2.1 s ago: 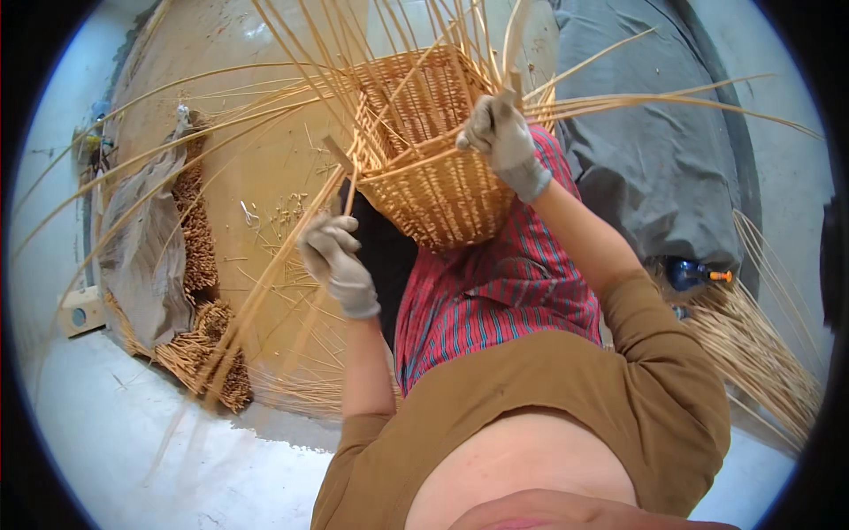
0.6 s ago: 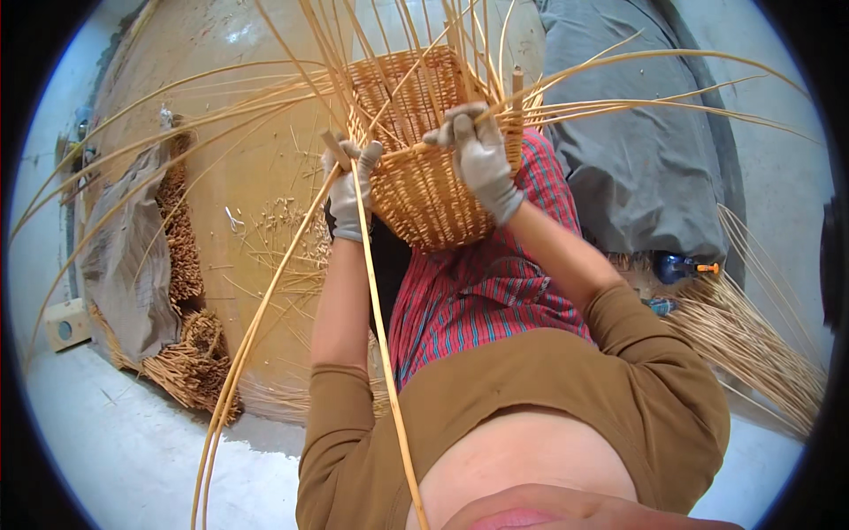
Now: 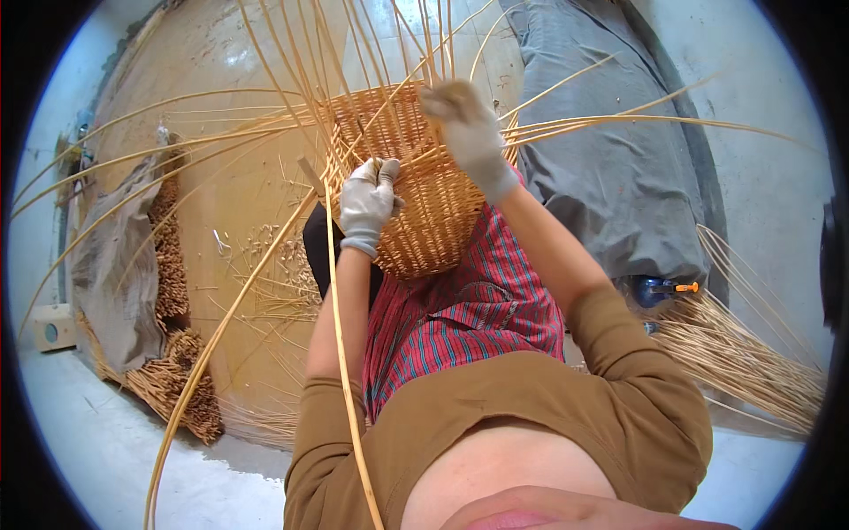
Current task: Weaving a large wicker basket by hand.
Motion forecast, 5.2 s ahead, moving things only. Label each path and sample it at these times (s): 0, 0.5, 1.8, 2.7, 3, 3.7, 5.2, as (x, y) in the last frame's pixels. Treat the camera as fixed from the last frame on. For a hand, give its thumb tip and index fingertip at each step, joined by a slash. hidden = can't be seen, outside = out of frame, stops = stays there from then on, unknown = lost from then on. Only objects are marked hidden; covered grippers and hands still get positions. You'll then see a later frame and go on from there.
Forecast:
left hand: (397, 160)/(396, 171) (396, 146)/(389, 160) (467, 172)/(456, 121) (469, 139)/(460, 109) (343, 216)/(317, 202) (337, 215)/(320, 200) (364, 170)/(363, 179)
right hand: (434, 107)/(436, 83) (483, 129)/(474, 125) (544, 100)/(543, 89) (460, 122)/(473, 114) (369, 158)/(389, 114) (252, 129)/(276, 126) (364, 115)/(358, 105)

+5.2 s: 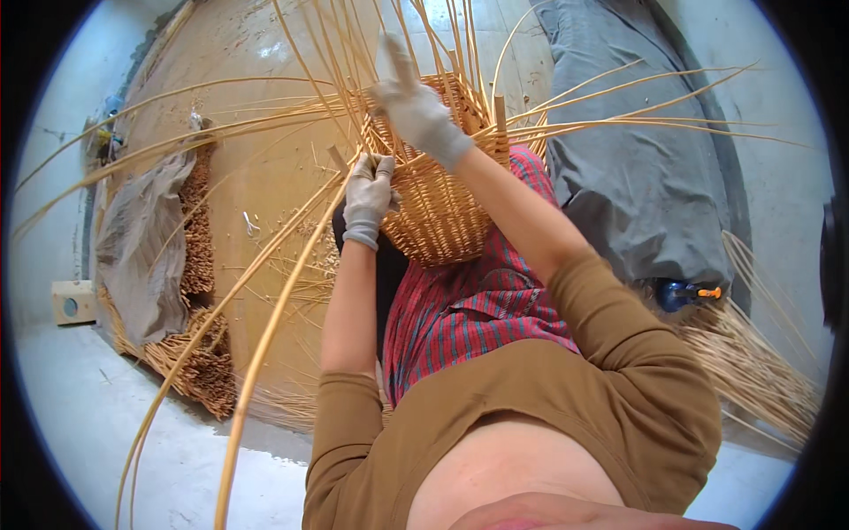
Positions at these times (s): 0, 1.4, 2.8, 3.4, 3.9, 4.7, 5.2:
large wicker basket: (435, 172) (435, 174) (439, 165) (430, 168) (430, 168) (419, 161) (421, 172)
left hand: (390, 156)/(389, 165) (443, 139)/(441, 127) (445, 132)/(443, 149) (348, 203)/(342, 202) (351, 185)/(318, 167) (387, 185)/(358, 166) (369, 181)/(357, 178)
right hand: (390, 102)/(385, 93) (468, 138)/(454, 135) (450, 61)/(444, 29) (466, 201)/(456, 185) (381, 351)/(394, 324) (456, 190)/(451, 181) (379, 98)/(366, 67)

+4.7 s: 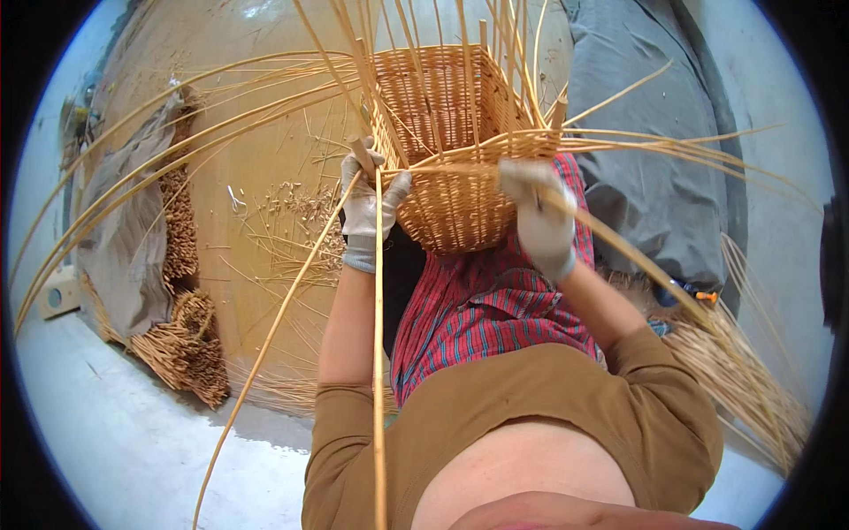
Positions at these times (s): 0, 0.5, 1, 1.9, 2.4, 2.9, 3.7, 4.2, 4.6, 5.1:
large wicker basket: (454, 148) (455, 162) (452, 154) (468, 159) (460, 155) (459, 156) (453, 159) (472, 158) (460, 150) (498, 146)
left hand: (410, 171)/(375, 146) (388, 164)/(373, 159) (446, 149)/(436, 146) (493, 109)/(479, 104) (503, 147)/(485, 120) (391, 170)/(369, 146) (425, 137)/(419, 150) (490, 113)/(486, 131) (481, 133)/(464, 111) (330, 101)/(398, 113)
right hand: (498, 189)/(495, 180) (414, 71)/(405, 31) (521, 139)/(519, 132) (611, 123)/(618, 117) (558, 110)/(556, 99) (507, 87)/(502, 81) (536, 124)/(539, 107) (510, 40)/outside (486, 205)/(480, 187) (483, 141)/(472, 146)

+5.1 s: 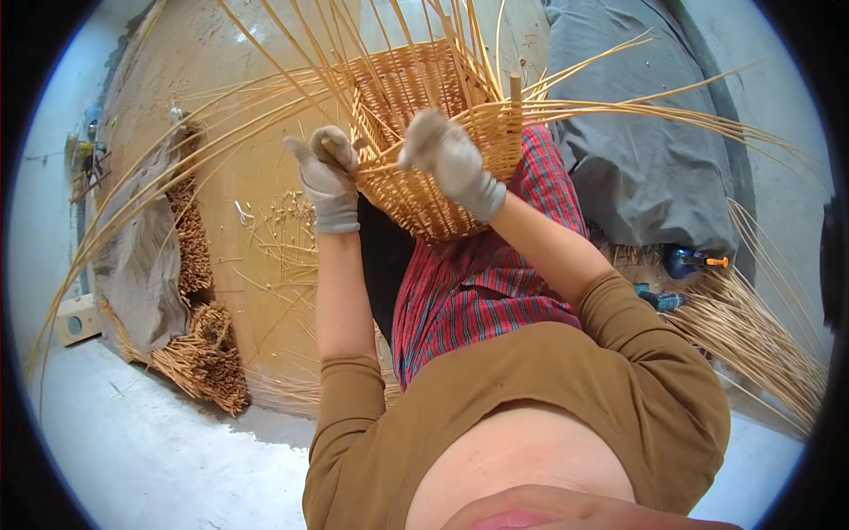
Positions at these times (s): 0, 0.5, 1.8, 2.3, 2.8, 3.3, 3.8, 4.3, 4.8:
large wicker basket: (432, 140) (409, 151) (405, 154) (402, 152) (404, 152) (383, 153) (397, 139) (383, 141) (378, 141)
left hand: (283, 140)/(341, 135) (343, 163)/(339, 160) (388, 143)/(361, 135) (462, 150)/(462, 105) (376, 120)/(388, 115) (395, 95)/(392, 91) (363, 173)/(340, 174) (358, 145)/(331, 141) (361, 143)/(332, 143)
right hand: (417, 140)/(410, 147) (294, 110)/(283, 92) (507, 101)/(502, 91) (563, 39)/(551, 29) (464, 102)/(469, 94) (473, 111)/(484, 92) (443, 35)/(470, 38) (348, 125)/(327, 102) (339, 131)/(325, 106)

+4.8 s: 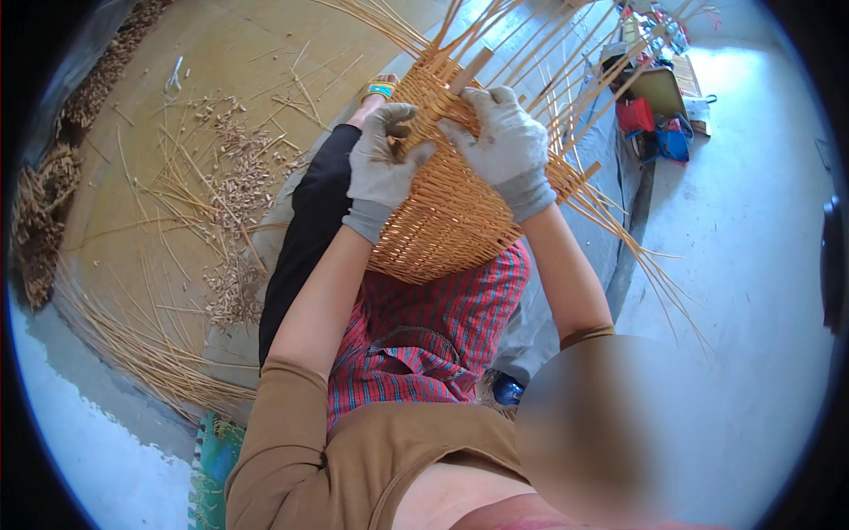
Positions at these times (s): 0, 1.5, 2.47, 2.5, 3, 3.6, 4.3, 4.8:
large wicker basket: (458, 172) (469, 192) (477, 189) (476, 188) (478, 183) (483, 178) (456, 174) (452, 164)
left hand: (435, 149)/(412, 115) (436, 141)/(415, 119) (407, 112)/(423, 113) (404, 112)/(421, 113) (403, 109)/(418, 113) (404, 114)/(412, 117) (437, 142)/(422, 113) (441, 146)/(429, 117)
right hand: (446, 124)/(466, 92) (476, 253)/(468, 223) (429, 181)/(450, 136) (422, 177)/(442, 136) (410, 164)/(440, 127) (403, 170)/(432, 128) (424, 168)/(447, 129) (456, 145)/(476, 112)

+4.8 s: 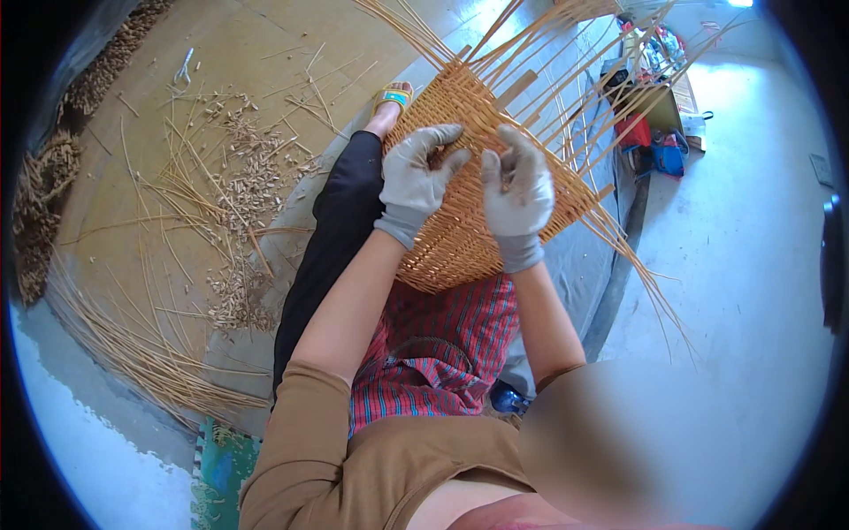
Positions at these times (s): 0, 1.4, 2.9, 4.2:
large wicker basket: (478, 179) (487, 187) (451, 205) (417, 145)
left hand: (466, 160)/(456, 130) (460, 152)/(468, 131) (531, 204)/(579, 176) (333, 125)/(311, 84)
right hand: (484, 160)/(507, 130) (483, 133)/(485, 104) (441, 258)/(465, 249) (471, 182)/(487, 174)

